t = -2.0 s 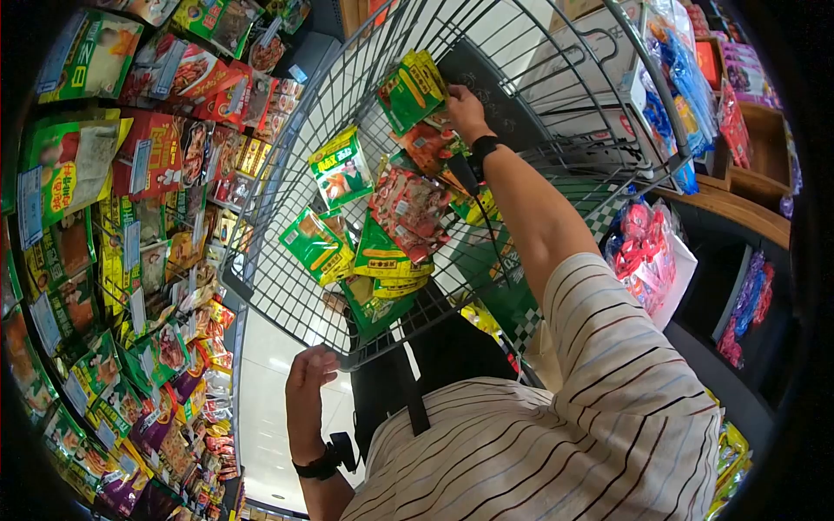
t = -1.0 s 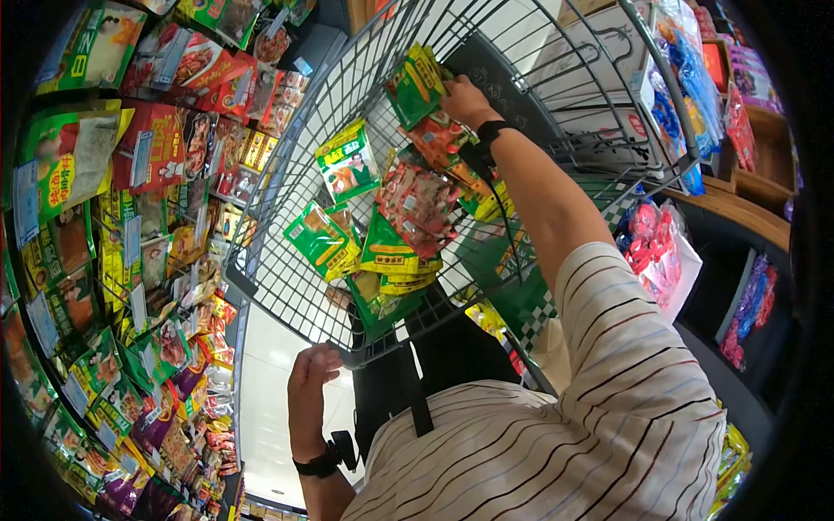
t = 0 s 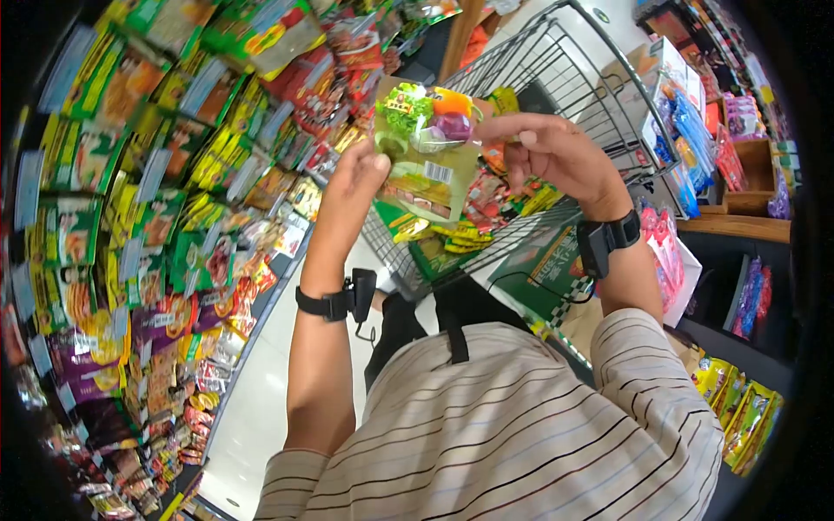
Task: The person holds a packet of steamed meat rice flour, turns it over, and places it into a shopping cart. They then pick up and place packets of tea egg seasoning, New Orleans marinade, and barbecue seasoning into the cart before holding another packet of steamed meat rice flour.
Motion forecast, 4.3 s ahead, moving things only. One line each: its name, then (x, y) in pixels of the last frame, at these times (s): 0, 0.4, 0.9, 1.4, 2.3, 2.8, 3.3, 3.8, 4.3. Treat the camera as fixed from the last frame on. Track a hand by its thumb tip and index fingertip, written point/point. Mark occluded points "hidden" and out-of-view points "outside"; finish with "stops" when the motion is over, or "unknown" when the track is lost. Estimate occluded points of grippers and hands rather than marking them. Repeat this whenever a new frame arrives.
green marinade packet: (425, 150) (324, 239) (228, 273) (189, 271) (146, 333) (147, 330) (108, 339) (63, 351) hidden
left hand: (382, 158)/(382, 146) (284, 249)/(299, 251) (199, 293)/(211, 285) (202, 326)/(189, 288) (139, 352)/(143, 326) (156, 359)/(159, 331) (130, 377)/(126, 348) (87, 392)/(84, 358) unknown
right hand: (525, 132)/(482, 133) (407, 180)/(366, 171) (280, 262)/(288, 255) (229, 291)/(237, 284) (184, 342)/(197, 332) (180, 342)/(195, 337) (142, 352)/(153, 345) (85, 363)/(101, 346) unknown

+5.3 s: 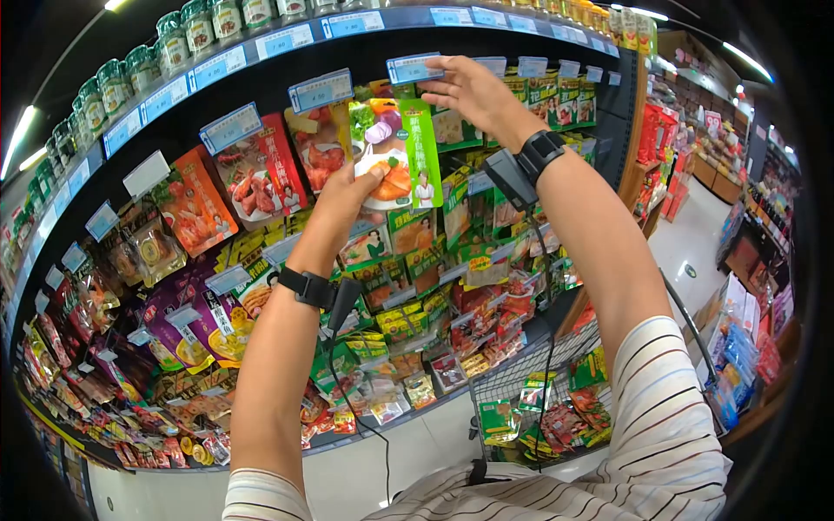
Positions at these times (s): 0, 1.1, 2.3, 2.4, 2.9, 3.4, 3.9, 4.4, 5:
green marinade packet: (395, 152) (412, 126) (424, 118) (423, 118) (407, 124) (394, 128) (460, 173) hidden hidden
left hand: (383, 167)/(383, 163) (408, 134)/(409, 133) (414, 127)/(415, 128) (414, 129)/(416, 132) (404, 135)/(405, 138) (373, 162)/(382, 145) (423, 336)/(418, 322) (450, 399)/(446, 398) (469, 411)/(464, 416)
right hand: (446, 59)/(430, 62) (461, 52)/(444, 58) (469, 53)/(453, 58) (469, 53)/(451, 59) (473, 64)/(453, 70) (561, 216)/(540, 220) (647, 306)/(636, 308) (629, 359)/(622, 364) (619, 387)/(616, 392)

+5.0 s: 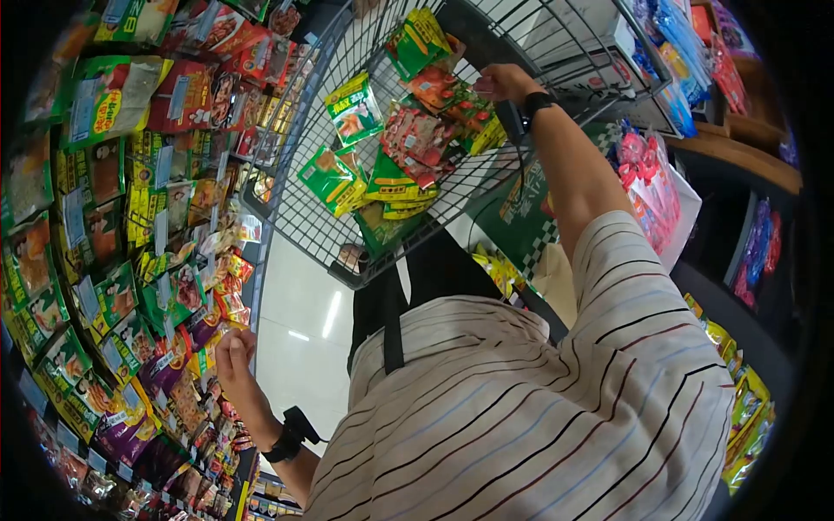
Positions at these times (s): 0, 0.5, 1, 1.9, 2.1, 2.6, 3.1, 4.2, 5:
orange marinade packet: (443, 91) (437, 87) (432, 87) (348, 183) (306, 279) (185, 360) (165, 404) (147, 486) (177, 507)
left hand: (232, 341)/(240, 333) (250, 326)/(257, 323) (253, 317)/(259, 315) (340, 243)/(304, 195) (319, 246)/(291, 210) (204, 375)/(198, 336) (183, 417)/(178, 397) (174, 500)/(172, 491) (204, 513)/(202, 504)
right hand: (480, 68)/(478, 75) (465, 81)/(464, 85) (453, 79)/(449, 83) (425, 158)/(394, 162) (339, 310)/(302, 274) (226, 377)/(229, 354) (192, 428)/(184, 399) (176, 504)/(157, 482) outside/(191, 501)

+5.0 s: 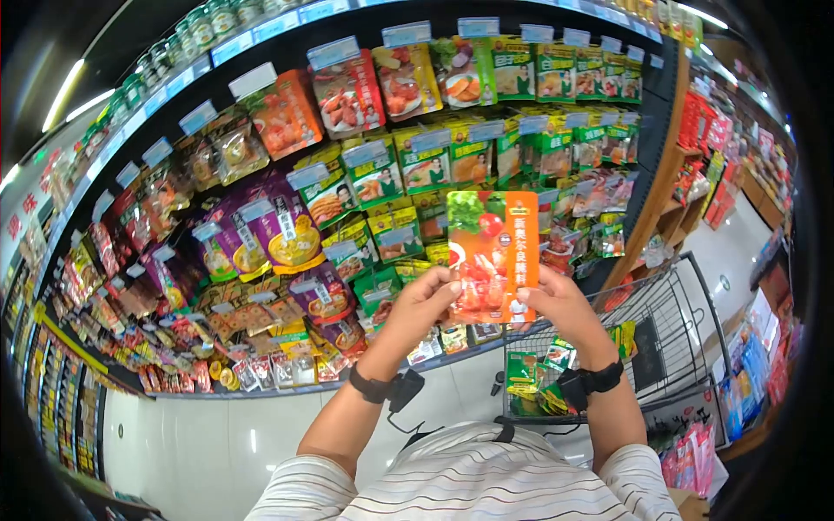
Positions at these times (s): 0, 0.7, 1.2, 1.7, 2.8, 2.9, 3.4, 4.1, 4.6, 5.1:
orange marinade packet: (493, 257) (447, 266) (328, 200) (282, 179) (259, 159) (260, 158) (258, 155) (251, 129) (258, 121) (257, 121)
left hand: (458, 285)/(458, 288) (424, 298)/(427, 295) (314, 228)/(323, 218) (267, 203)/(277, 203) (248, 178)/(257, 179) (248, 176)/(257, 178) (246, 173)/(255, 176) (241, 150)/(250, 151) (244, 140)/(254, 141) (240, 137)/(248, 142)
right hand: (520, 290)/(508, 272) (484, 292)/(468, 281) (376, 230)/(377, 236) (314, 198)/(320, 206) (299, 142)/(303, 146) (293, 122)/(300, 122) (263, 74)/(277, 66) (257, 63)/(260, 59) (253, 67)/(257, 64) (252, 70)/(258, 67)

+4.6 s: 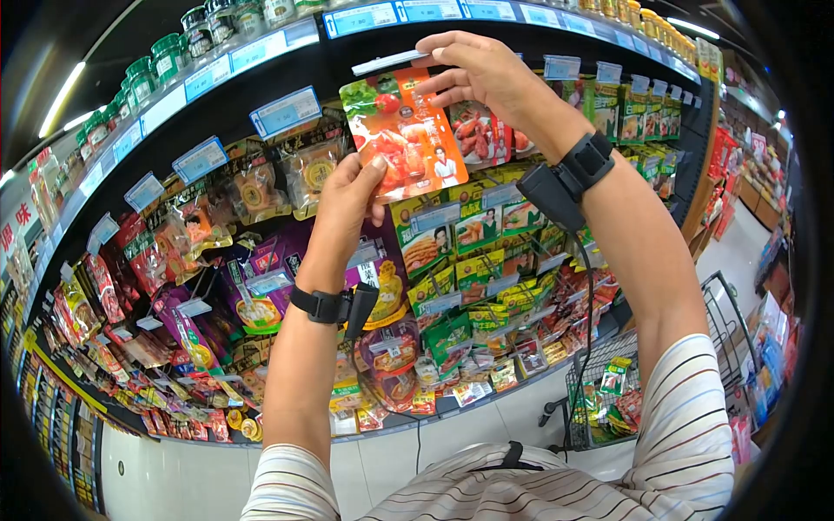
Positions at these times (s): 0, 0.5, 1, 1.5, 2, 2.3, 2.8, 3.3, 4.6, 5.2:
orange marinade packet: (403, 134) (409, 134) (397, 140) (401, 134) (403, 131) (397, 127) (386, 143) stops
left hand: (381, 159)/(387, 163) (379, 153)/(387, 163) (388, 163)/(387, 174) (401, 172)/(386, 143) (405, 137)/(397, 108) (405, 132)/(393, 110) (510, 280)/(509, 246) (534, 408)/(531, 400) (620, 412)/(610, 413) (618, 408)/(610, 410)
right hand: (437, 50)/(420, 49) (440, 55)/(422, 54) (441, 79)/(424, 77) (467, 185)/(452, 180) (511, 256)/(493, 247) (522, 273)/(505, 264) (541, 335)/(527, 334) (582, 397)/(572, 401) (679, 358)/(674, 361) (649, 406)/(645, 405)

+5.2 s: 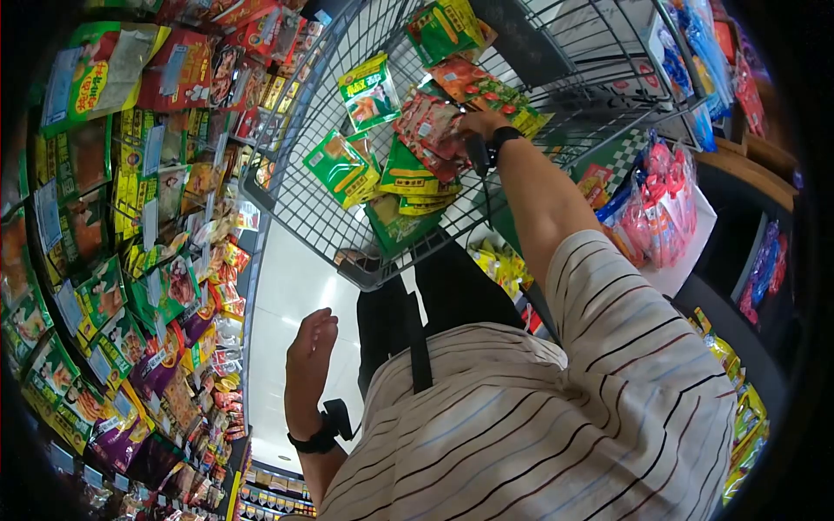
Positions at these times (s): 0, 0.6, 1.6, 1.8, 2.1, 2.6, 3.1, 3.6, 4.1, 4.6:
red marinade packet: (433, 133) (378, 173) (173, 361) (165, 389) (166, 414) (172, 422) (178, 429) (178, 434) (161, 488) (173, 499)
left hand: (331, 326)/(327, 313) (341, 282)/(302, 246) (199, 404)/(193, 378) (186, 427)/(185, 403) (186, 444)/(185, 421) (189, 448)/(187, 431) (198, 456)/(189, 437) (203, 459)/(195, 438) (191, 510)/(172, 490) (199, 519)/(181, 499)
right hand: (461, 130)/(455, 125) (397, 160)/(382, 171) (209, 453)/(195, 437) (191, 436)/(186, 414) (184, 444)/(183, 423) (186, 447)/(190, 432) (195, 450)/(193, 438) (196, 462)/(193, 447) (175, 512)/(173, 501) outside/(157, 507)

